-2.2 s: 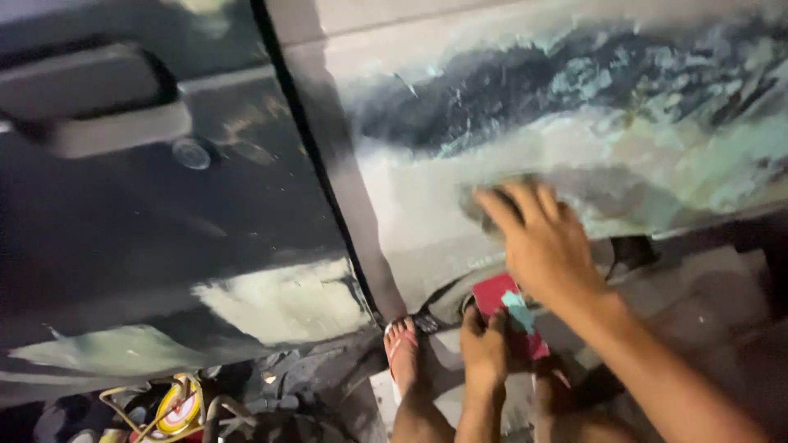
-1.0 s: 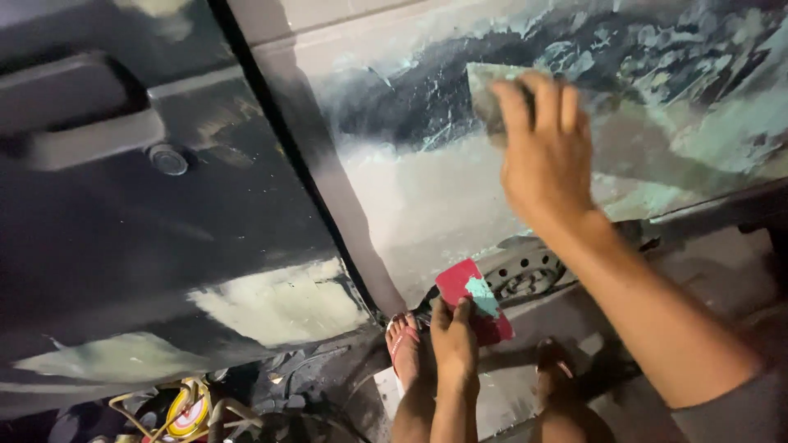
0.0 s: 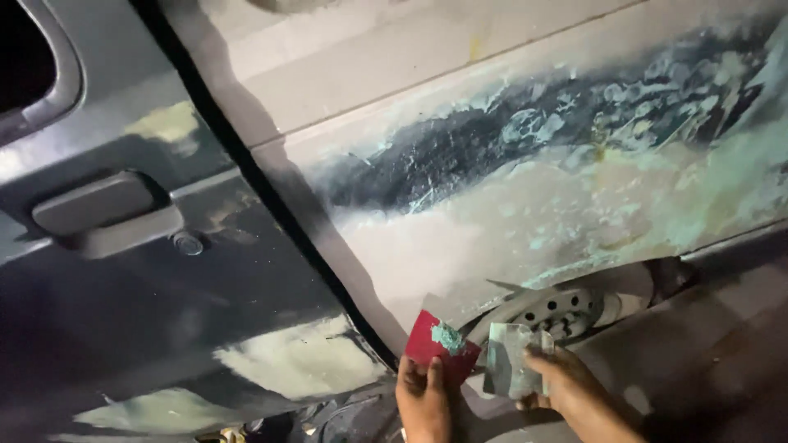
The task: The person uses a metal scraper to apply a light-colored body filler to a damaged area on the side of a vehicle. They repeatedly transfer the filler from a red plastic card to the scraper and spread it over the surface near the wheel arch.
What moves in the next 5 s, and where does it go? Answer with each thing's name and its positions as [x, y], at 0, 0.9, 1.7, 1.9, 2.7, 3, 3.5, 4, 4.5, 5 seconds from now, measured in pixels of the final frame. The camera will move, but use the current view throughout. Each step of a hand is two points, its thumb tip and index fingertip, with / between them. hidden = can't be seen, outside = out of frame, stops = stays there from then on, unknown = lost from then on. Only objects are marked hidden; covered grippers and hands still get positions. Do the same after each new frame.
metal scraper: [515, 359] [523, 347] [508, 344] [517, 353] [534, 327] [532, 336] [586, 278] [459, 131] [429, 179] [427, 243]
red plastic card: [441, 348] [458, 358] [438, 348] [441, 346] [469, 363] [463, 358] [500, 353] [508, 342] [507, 346] [491, 346]
left hand: [435, 359]/[429, 347] [449, 376]/[445, 371] [427, 355]/[426, 347] [438, 353]/[429, 356] [456, 358]/[456, 362] [462, 367]/[450, 363] [489, 354]/[502, 337] [492, 342]/[506, 341] [493, 346]/[498, 349] [475, 348]/[485, 352]
right hand: [523, 349]/[521, 352] [544, 332]/[533, 332] [526, 363]/[518, 339] [526, 351]/[523, 349] [547, 334]/[552, 325] [556, 343]/[549, 337] [612, 291]/[618, 293] [498, 149]/[458, 119] [442, 213]/[403, 187] [490, 267]/[410, 244]

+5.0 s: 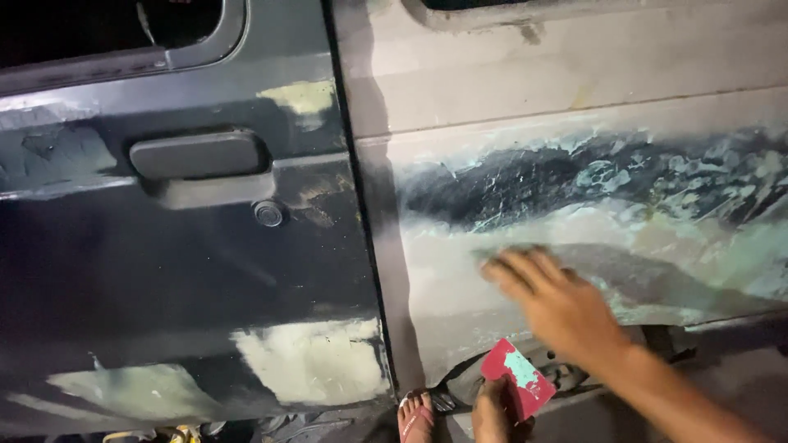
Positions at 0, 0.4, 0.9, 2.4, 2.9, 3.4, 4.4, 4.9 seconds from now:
metal scraper: [499, 261] [656, 147] [461, 231] [457, 310] [641, 179] [514, 274] [511, 298] [553, 370]
red plastic card: [517, 379] [520, 378] [509, 377] [468, 370] [491, 371] [484, 373] [474, 369] [477, 350]
left hand: [501, 378]/[509, 384] [503, 377]/[505, 380] [500, 378]/[501, 379] [429, 418]/[421, 394] [477, 375]/[477, 376] [468, 420]/[441, 383] [485, 410]/[452, 375] [476, 363]/[470, 354]
right hand: [556, 296]/[485, 258] [672, 151]/[676, 121] [486, 264]/[448, 233] [491, 343]/[446, 306] [619, 200]/[640, 160] [544, 324]/[496, 287] [534, 346]/[498, 307] [566, 363]/[564, 363]

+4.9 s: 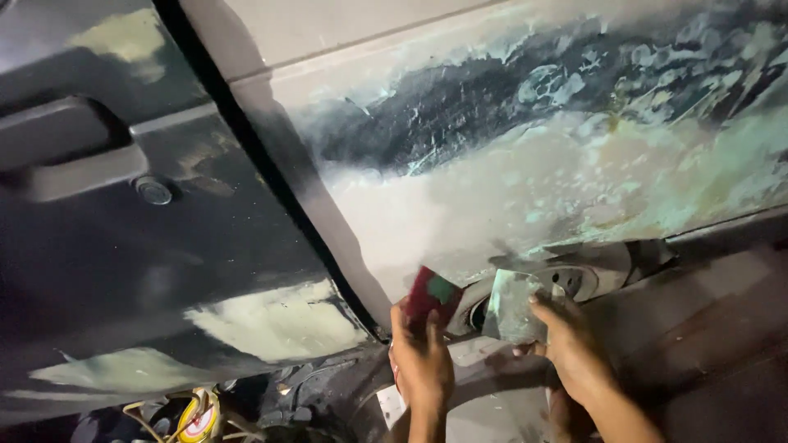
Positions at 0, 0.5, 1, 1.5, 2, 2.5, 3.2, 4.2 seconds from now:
metal scraper: [517, 308] [519, 313] [543, 283] [513, 300] [539, 309] [534, 305] [522, 316] [498, 323]
red plastic card: [432, 300] [477, 323] [471, 327] [469, 317] [462, 312] [439, 309] [483, 324] [465, 326]
left hand: [432, 314]/[426, 305] [448, 359]/[460, 326] [461, 324]/[459, 316] [458, 322]/[450, 337] [455, 323]/[448, 303] [439, 322]/[431, 309] [465, 363]/[483, 318] [454, 328]/[469, 329]
right hand: [529, 300]/[529, 299] [530, 312]/[522, 306] [555, 303]/[553, 315] [531, 318]/[527, 304] [549, 311]/[550, 299] [551, 312]/[542, 307] [533, 318]/[528, 318] [537, 341]/[495, 323]

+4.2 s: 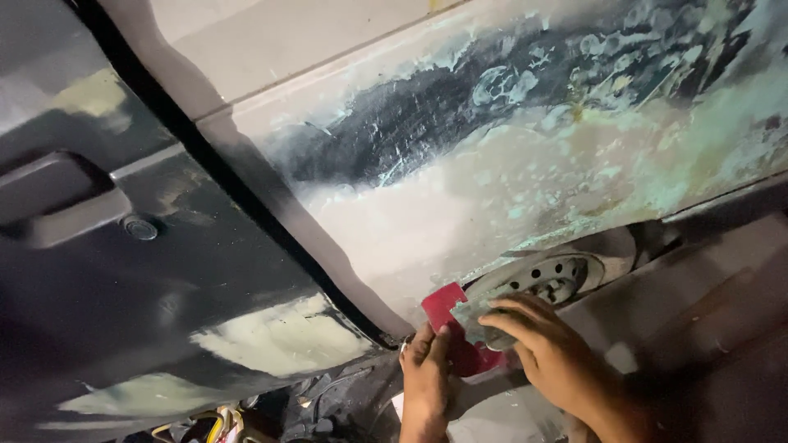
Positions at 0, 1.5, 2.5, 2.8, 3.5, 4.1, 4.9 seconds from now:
metal scraper: [485, 322] [512, 304] [528, 283] [503, 304] [500, 324] [492, 341] [515, 301]
red plastic card: [456, 327] [482, 318] [443, 328] [445, 342] [457, 365] [454, 374] [433, 323]
left hand: [444, 330]/[460, 331] [471, 344]/[483, 304] [434, 337]/[427, 338] [441, 343]/[448, 325] [471, 351]/[456, 364] [472, 352]/[471, 351] [425, 328]/[423, 331]
right hand: [526, 336]/[482, 322] [523, 312]/[532, 317] [543, 295]/[542, 276] [523, 307]/[521, 307] [519, 321]/[528, 326] [509, 329]/[515, 331] [532, 302]/[547, 281]

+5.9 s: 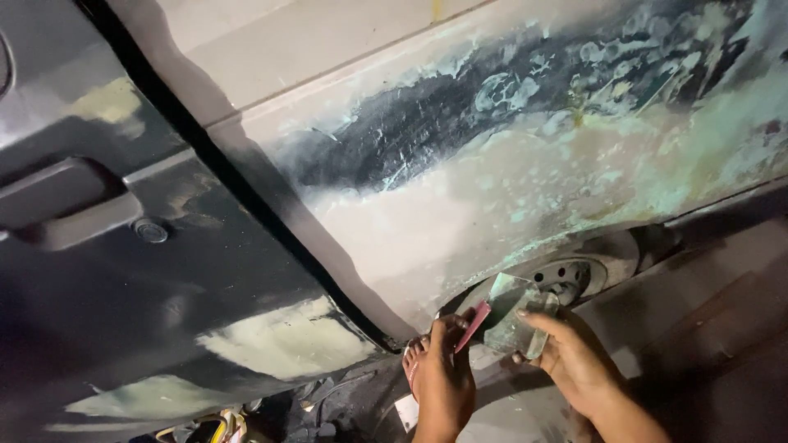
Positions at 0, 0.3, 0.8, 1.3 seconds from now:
metal scraper: [517, 316] [517, 308] [509, 308] [481, 321]
red plastic card: [473, 326] [464, 324] [476, 339] [444, 334]
left hand: [456, 347]/[462, 326] [454, 337]/[458, 333] [458, 335]/[466, 332] [425, 329]/[428, 335]
right hand: [525, 318]/[514, 313] [536, 309]/[527, 304] [526, 324]/[506, 308] [534, 341]/[489, 335]

